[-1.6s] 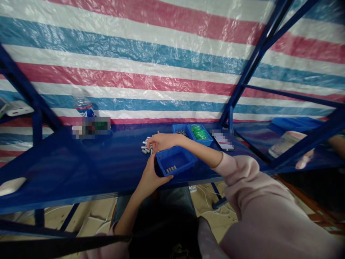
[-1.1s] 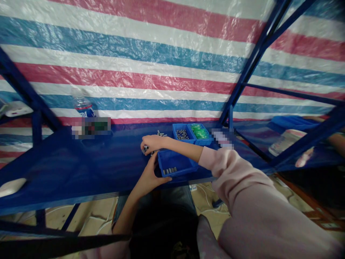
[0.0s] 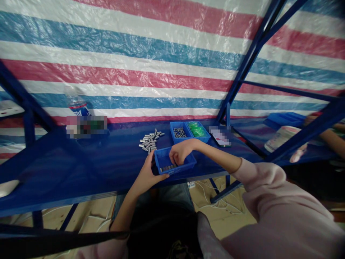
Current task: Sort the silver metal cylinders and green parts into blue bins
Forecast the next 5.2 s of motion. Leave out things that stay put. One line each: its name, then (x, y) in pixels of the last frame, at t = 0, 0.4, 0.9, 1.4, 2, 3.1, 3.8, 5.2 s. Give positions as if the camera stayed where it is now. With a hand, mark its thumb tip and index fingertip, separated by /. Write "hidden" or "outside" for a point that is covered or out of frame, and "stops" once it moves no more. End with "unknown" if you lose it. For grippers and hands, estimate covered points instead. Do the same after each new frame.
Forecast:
blue plastic bin: (175, 160) (174, 160) (175, 159) (174, 160) (174, 161) hidden (175, 160) (180, 166)
silver metal cylinder: (172, 167) (173, 166) (173, 166) (173, 166) (173, 166) hidden hidden (178, 173)
silver metal cylinder: (175, 164) (174, 164) (176, 165) (175, 165) (176, 165) hidden hidden (181, 172)
silver metal cylinder: hidden hidden hidden hidden hidden (178, 161) (179, 163) (184, 171)
right hand: (182, 166)/(175, 166) (180, 167)/(173, 167) (161, 147)/(155, 146) (149, 151)/(146, 149) (141, 154)/(143, 153) (179, 161)/(180, 166) (172, 159)/(166, 165) (153, 157)/(153, 156)

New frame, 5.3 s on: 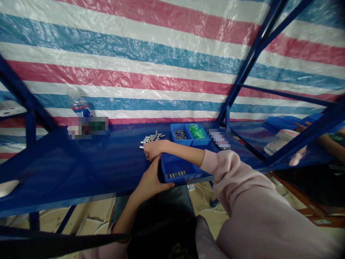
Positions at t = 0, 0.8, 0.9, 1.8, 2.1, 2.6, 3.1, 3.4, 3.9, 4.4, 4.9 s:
blue plastic bin: (181, 168) (170, 162) (170, 163) (170, 162) (170, 162) (173, 165) (175, 169) (175, 172) (175, 172) (173, 166) (172, 166)
silver metal cylinder: (179, 174) hidden hidden hidden hidden hidden (171, 177) (172, 180) (172, 180) hidden hidden
silver metal cylinder: (182, 173) hidden hidden hidden hidden hidden (174, 177) (174, 179) (175, 180) hidden hidden
silver metal cylinder: (184, 173) (173, 166) (173, 166) hidden hidden hidden (177, 176) (178, 179) (178, 179) hidden hidden
silver metal cylinder: (148, 155) hidden hidden (174, 164) (175, 165) (177, 168) (180, 176) (180, 179) (181, 179) (178, 170) hidden
silver metal cylinder: hidden hidden hidden hidden hidden hidden (148, 153) (147, 152) (156, 152) (167, 152) (171, 157)
left hand: (172, 184)/(162, 154) (162, 177)/(151, 151) (162, 177)/(151, 151) (162, 177)/(151, 151) (162, 177)/(151, 151) (163, 182)/(154, 153) (164, 189)/(157, 158) (163, 191)/(158, 160) (164, 191)/(158, 159) (163, 183)/(155, 155) (163, 183)/(155, 155)
right hand: (151, 160)/(153, 159) (176, 159)/(170, 158) (176, 161)/(172, 159) (180, 165)/(174, 169) (179, 164)/(176, 169) (179, 166)/(177, 171) (155, 148)/(150, 149) (148, 157)/(148, 153) (148, 156)/(148, 152) (171, 155)/(165, 153) (182, 169)/(177, 165)

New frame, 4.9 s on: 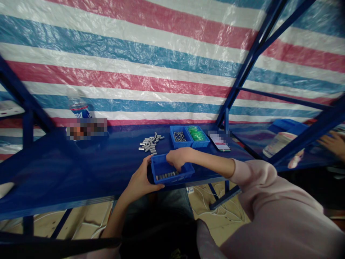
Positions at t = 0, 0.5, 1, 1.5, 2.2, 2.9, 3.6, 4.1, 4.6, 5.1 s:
silver metal cylinder: (171, 159) (175, 165) (178, 170) (179, 170) (180, 172) (182, 176) (182, 176) (182, 177) (181, 175) (180, 171)
silver metal cylinder: hidden hidden hidden hidden hidden (154, 153) (154, 154) (160, 154) (167, 154) (175, 154)
right hand: (182, 171)/(177, 167) (183, 173)/(180, 171) (184, 173)/(181, 174) (185, 174)/(179, 174) (183, 170)/(179, 167) (159, 153)/(150, 154) (161, 153)/(155, 152) (151, 155)/(147, 154) (156, 158)/(156, 155) (175, 161)/(172, 157)

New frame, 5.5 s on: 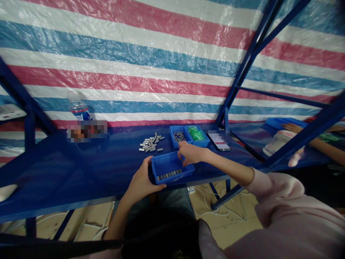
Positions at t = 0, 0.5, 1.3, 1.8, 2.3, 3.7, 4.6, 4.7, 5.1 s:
silver metal cylinder: (182, 158) (185, 167) (185, 170) (181, 170) (182, 171) hidden hidden hidden hidden
silver metal cylinder: (160, 150) (160, 150) (160, 150) (161, 150) hidden (185, 169) stops
right hand: (185, 167)/(182, 161) (187, 170)/(184, 167) (166, 146)/(160, 149) (166, 153)/(161, 153) (174, 154)/(170, 153) (188, 168)/(183, 169) (155, 153)/(151, 151) (154, 153)/(152, 151) (152, 154)/(155, 153)

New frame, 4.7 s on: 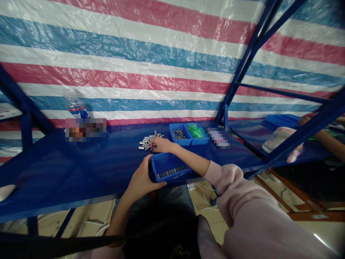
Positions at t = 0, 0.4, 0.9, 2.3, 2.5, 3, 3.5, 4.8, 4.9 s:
blue plastic bin: (172, 166) (172, 166) (172, 165) (171, 164) (171, 164) (170, 164) (156, 164) stops
silver metal cylinder: (183, 167) (183, 167) (183, 167) hidden hidden hidden (172, 165) stops
silver metal cylinder: (153, 147) (153, 147) (155, 150) (157, 167) (157, 168) (157, 170) (140, 170) stops
left hand: (164, 182)/(155, 156) (164, 182)/(155, 156) (164, 182)/(154, 156) (163, 181)/(152, 155) (163, 181)/(152, 155) (162, 181)/(152, 154) (147, 180)/(137, 155) stops
right hand: (154, 151)/(152, 149) (152, 152)/(155, 151) (157, 155)/(152, 152) (160, 168)/(153, 167) (162, 166)/(153, 168) (163, 167)/(155, 169) (162, 136)/(156, 133) (159, 144)/(158, 141) (159, 145)/(158, 142)

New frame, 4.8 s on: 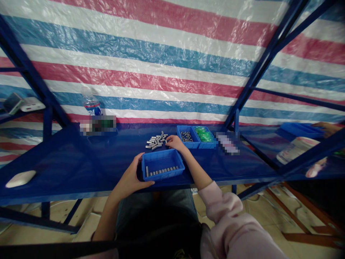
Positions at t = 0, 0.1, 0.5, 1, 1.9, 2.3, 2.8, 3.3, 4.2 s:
blue plastic bin: (163, 165) (163, 165) (164, 165) (163, 166) (164, 166) (158, 166) stops
silver metal cylinder: (147, 170) (147, 170) (148, 170) (147, 170) (148, 170) (143, 171) stops
silver metal cylinder: (167, 142) (167, 142) (157, 142) (152, 168) (151, 169) (146, 171) stops
left hand: (153, 181)/(145, 154) (153, 181)/(145, 154) (153, 181)/(146, 154) (153, 182)/(145, 155) (153, 181)/(146, 154) (148, 182)/(140, 155) stops
right hand: (166, 145)/(165, 141) (165, 145)/(165, 142) (153, 149)/(155, 141) (152, 174)/(151, 168) (158, 142)/(154, 139) (168, 137)/(163, 134) (159, 138)/(159, 135) (168, 144)/(161, 141) (167, 151)/(164, 147)

